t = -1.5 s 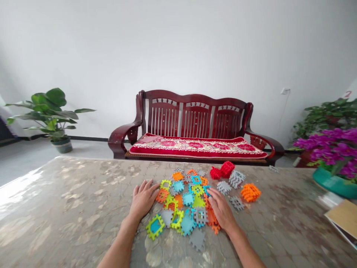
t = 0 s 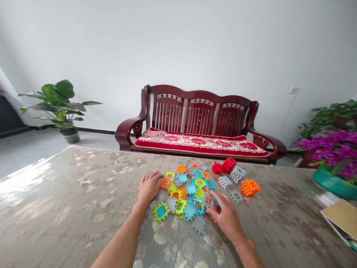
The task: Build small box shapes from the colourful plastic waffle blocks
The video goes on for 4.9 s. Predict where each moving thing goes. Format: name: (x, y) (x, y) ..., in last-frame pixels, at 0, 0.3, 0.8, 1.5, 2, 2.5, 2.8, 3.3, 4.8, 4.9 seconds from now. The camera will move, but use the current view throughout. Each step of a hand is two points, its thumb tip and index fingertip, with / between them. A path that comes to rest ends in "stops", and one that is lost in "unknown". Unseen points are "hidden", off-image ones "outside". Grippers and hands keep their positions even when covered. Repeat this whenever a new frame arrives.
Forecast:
grey perforated waffle block: (210, 201) (237, 193) (235, 192) (238, 195) stops
right hand: (210, 207)/(210, 191) (238, 197)/(241, 187) (235, 195)/(241, 189) (241, 198)/(248, 191) (239, 200)/(242, 191) (240, 199)/(241, 191) (217, 213)/(215, 210) (203, 231)/(198, 217) (191, 174)/(187, 171) (191, 173)/(187, 171)

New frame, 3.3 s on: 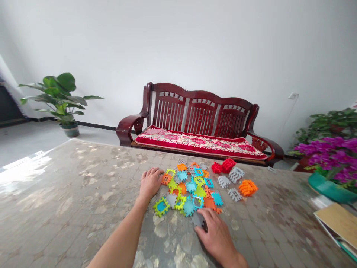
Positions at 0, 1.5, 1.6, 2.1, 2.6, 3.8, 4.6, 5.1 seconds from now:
grey perforated waffle block: hidden hidden hidden (220, 185) (229, 198) (235, 193) stops
right hand: (201, 227)/(197, 214) (191, 173)/(187, 170) (192, 171)/(188, 169) (222, 184)/(221, 178) (231, 205)/(231, 194) (236, 198)/(242, 190) (235, 197)/(240, 190) (212, 190)/(211, 182)

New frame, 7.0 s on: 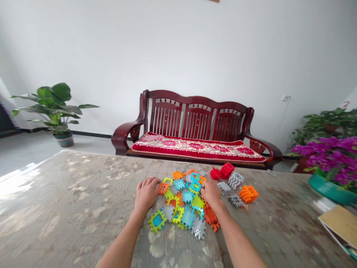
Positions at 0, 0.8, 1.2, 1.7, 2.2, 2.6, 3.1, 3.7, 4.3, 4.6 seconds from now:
grey open waffle block: hidden (218, 195) (220, 201) (227, 195) (235, 199) stops
right hand: (205, 189)/(203, 190) (224, 193)/(220, 188) (221, 205)/(221, 196) (226, 200)/(228, 191) (239, 202)/(242, 195) (236, 204)/(243, 195) (238, 202)/(245, 195) (207, 191)/(203, 184) (185, 170)/(179, 163) (185, 173)/(177, 167)

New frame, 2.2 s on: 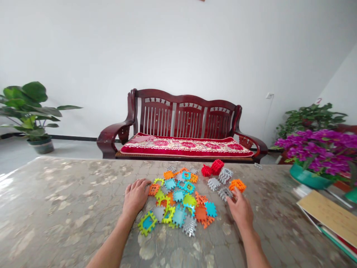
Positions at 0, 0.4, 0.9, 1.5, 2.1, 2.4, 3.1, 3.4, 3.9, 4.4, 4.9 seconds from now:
grey perforated waffle block: (171, 168) (171, 168) (171, 168) (171, 168) (171, 168) (170, 169) (201, 183) (209, 198) (210, 197) stops
right hand: (228, 196)/(231, 189) (225, 198)/(232, 188) (227, 196)/(234, 189) (198, 189)/(194, 182) (177, 169)/(170, 162) (176, 172)/(168, 167) (205, 186)/(202, 185) (219, 207)/(212, 198) (209, 198)/(210, 188) (210, 199)/(211, 187) (212, 198)/(213, 185)

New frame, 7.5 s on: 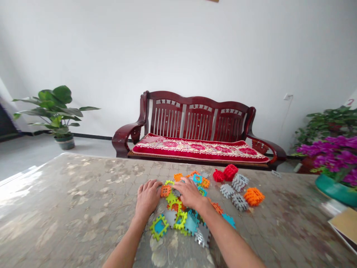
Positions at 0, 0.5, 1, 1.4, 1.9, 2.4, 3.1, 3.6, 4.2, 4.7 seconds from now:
grey waffle block: hidden hidden hidden hidden hidden hidden hidden (176, 178) (194, 189) (190, 185)
solid orange waffle block: (178, 177) (178, 177) (178, 177) (178, 177) (178, 177) (182, 175) (189, 200) stops
right hand: (182, 196)/(171, 189) (178, 194)/(174, 190) (179, 192)/(178, 193) (182, 185)/(178, 182) (177, 180)/(179, 172) (189, 179)/(184, 179) (178, 181)/(178, 176) (183, 177)/(179, 176) (199, 192)/(195, 186) (194, 191)/(190, 187)

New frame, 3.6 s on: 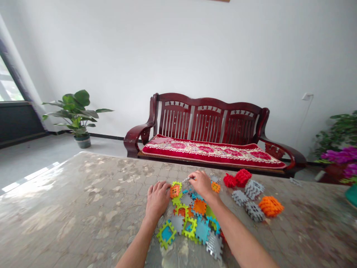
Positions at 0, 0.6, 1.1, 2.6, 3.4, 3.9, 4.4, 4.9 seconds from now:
grey waffle block: (186, 181) (204, 193) (200, 189) (220, 198) (240, 195) stops
right hand: (192, 180)/(189, 179) (209, 197)/(205, 191) (204, 195)/(199, 191) (221, 205)/(219, 192) (243, 197)/(247, 184) (243, 198)/(245, 186) (213, 191)/(208, 184) (202, 188)/(197, 180)

